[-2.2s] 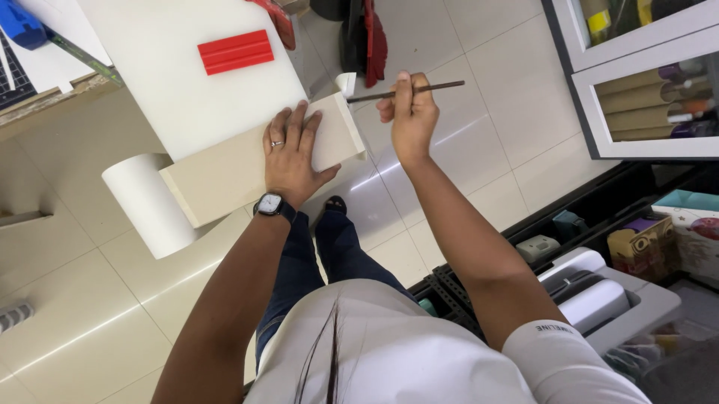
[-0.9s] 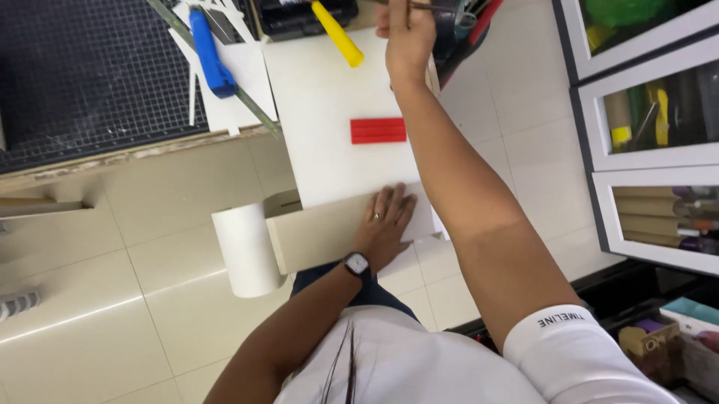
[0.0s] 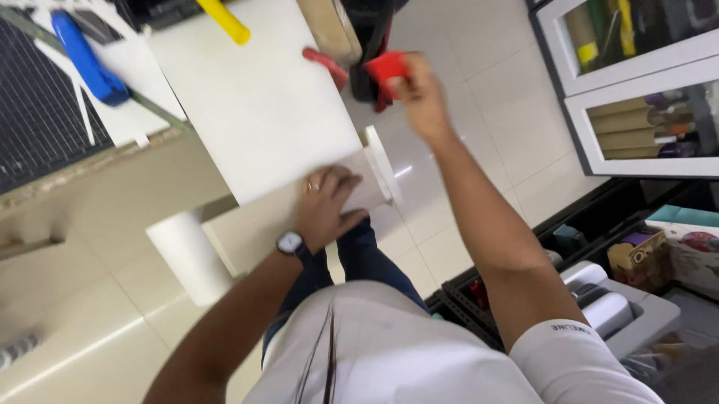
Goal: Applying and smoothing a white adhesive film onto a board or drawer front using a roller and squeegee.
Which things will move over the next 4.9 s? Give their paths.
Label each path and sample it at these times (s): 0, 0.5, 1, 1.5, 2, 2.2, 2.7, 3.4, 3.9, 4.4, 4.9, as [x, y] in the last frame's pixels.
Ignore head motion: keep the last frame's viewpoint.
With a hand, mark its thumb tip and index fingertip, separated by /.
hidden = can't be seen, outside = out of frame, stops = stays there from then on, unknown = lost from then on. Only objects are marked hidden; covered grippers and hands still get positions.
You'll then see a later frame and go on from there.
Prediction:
red plastic squeegee: [388, 70] [381, 142] [377, 133] [387, 154] [386, 153] [389, 155] [394, 169] [394, 173] [381, 147] [430, 168] [361, 148]
left hand: [366, 212]/[361, 177] [359, 211]/[363, 172] [357, 214]/[363, 173] [357, 213]/[362, 172] [356, 212]/[362, 170] [357, 212]/[362, 172] [357, 217]/[364, 176] [355, 213]/[362, 173] [356, 213]/[362, 174] [371, 200]/[389, 166] [378, 201]/[385, 186]
right hand: [375, 97]/[376, 78] [380, 154]/[379, 145] [382, 146]/[382, 141] [387, 159]/[388, 154] [384, 158]/[384, 156] [389, 159]/[387, 156] [390, 168]/[390, 159] [389, 169]/[387, 169] [384, 157]/[382, 155] [428, 175]/[427, 166] [383, 156]/[361, 142]

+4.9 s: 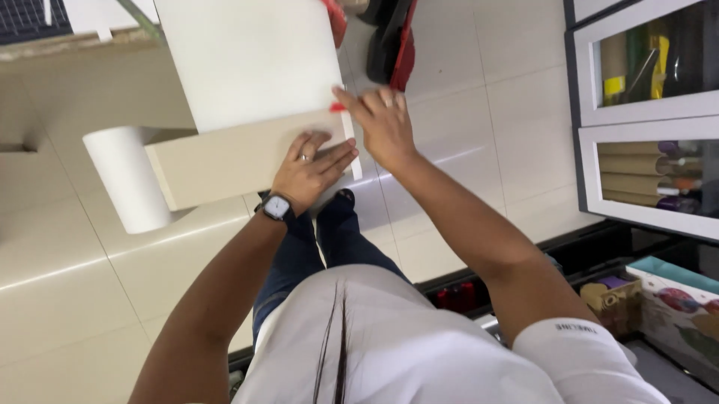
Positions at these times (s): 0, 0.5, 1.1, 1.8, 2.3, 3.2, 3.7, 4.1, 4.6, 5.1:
red plastic squeegee: [340, 108] [347, 118] [345, 161] [400, 138] [255, 157] [205, 168] [206, 152] [211, 173] [207, 146] [209, 160]
beige board box with white wrap: [253, 159] [247, 160] [249, 160] [248, 168] [247, 152] [267, 155] [267, 157] [271, 152] stops
left hand: [346, 168]/[356, 153] [342, 170]/[353, 155] [340, 170]/[329, 133] [326, 184]/[325, 104] [236, 206]/[168, 124] [226, 198]/[203, 132] [221, 197]/[202, 131] [231, 197]/[205, 131] stops
right hand: [363, 122]/[341, 100] [366, 125]/[344, 104] [368, 160]/[348, 142] [400, 144]/[405, 118] [280, 162]/[257, 144] [220, 167]/[204, 161] [224, 157]/[207, 149] [227, 163]/[209, 156] stops

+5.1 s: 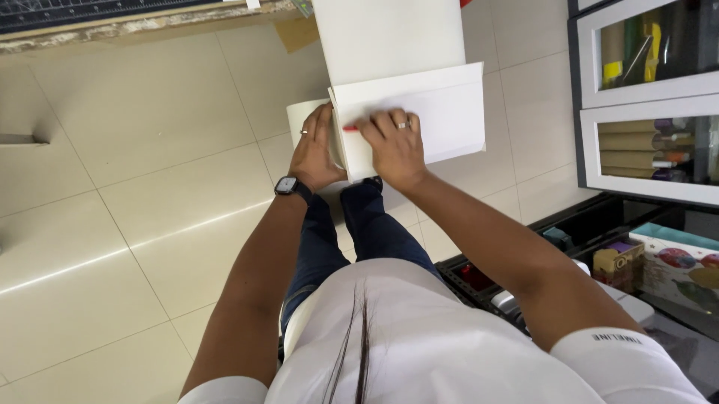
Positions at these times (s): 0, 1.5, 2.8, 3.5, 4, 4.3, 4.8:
red plastic squeegee: [352, 128] [353, 131] [351, 115] [353, 116] [356, 129] [355, 138] [352, 112]

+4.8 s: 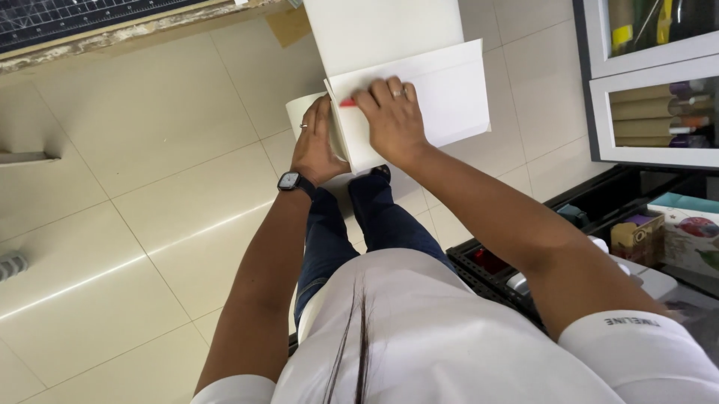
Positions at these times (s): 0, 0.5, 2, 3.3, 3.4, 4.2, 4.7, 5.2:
red plastic squeegee: [349, 103] [354, 132] [359, 147] [369, 157] [361, 153] [476, 98] [495, 98] [499, 84]
beige board box with white wrap: [402, 105] [402, 108] [404, 105] [407, 113] [402, 105] [385, 127] [384, 132] [392, 126]
left hand: [360, 164]/[331, 96] [359, 163]/[330, 96] [359, 162]/[330, 95] [361, 163]/[332, 96] [361, 163]/[332, 95] [375, 176]/[340, 102] [418, 167]/[412, 87] [435, 160]/[440, 76]
right hand: [370, 112]/[359, 109] [372, 125]/[362, 121] [376, 147]/[367, 146] [377, 161]/[372, 156] [376, 152]/[370, 148] [469, 103]/[473, 91] [489, 104]/[493, 89] [494, 89]/[502, 66]

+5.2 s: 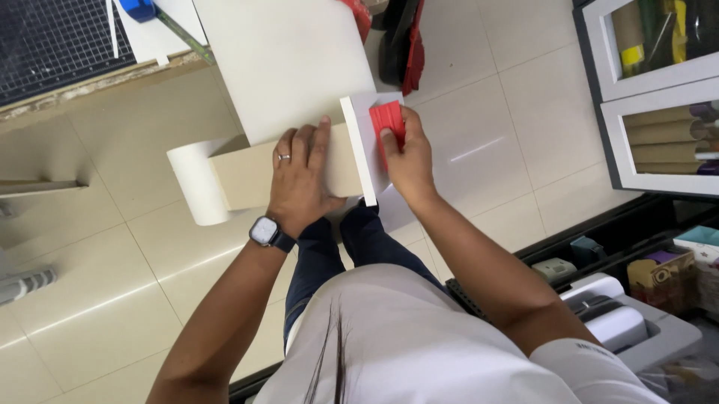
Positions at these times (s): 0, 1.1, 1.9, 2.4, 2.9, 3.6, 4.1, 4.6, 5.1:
red plastic squeegee: [388, 126] [392, 154] [386, 134] [397, 180] [290, 56] [311, 71] stops
beige board box with white wrap: [298, 166] [298, 161] [296, 158] [299, 160] [317, 156] stops
left hand: [343, 197]/[327, 121] [360, 175]/[360, 111] [362, 174]/[361, 111] [362, 173]/[361, 109] [370, 175]/[367, 131] outside outside outside outside
right hand: [387, 130]/[395, 108] [410, 149]/[393, 139] [405, 140]/[387, 131] [413, 166]/[397, 163] [294, 55]/[273, 24] outside outside outside outside

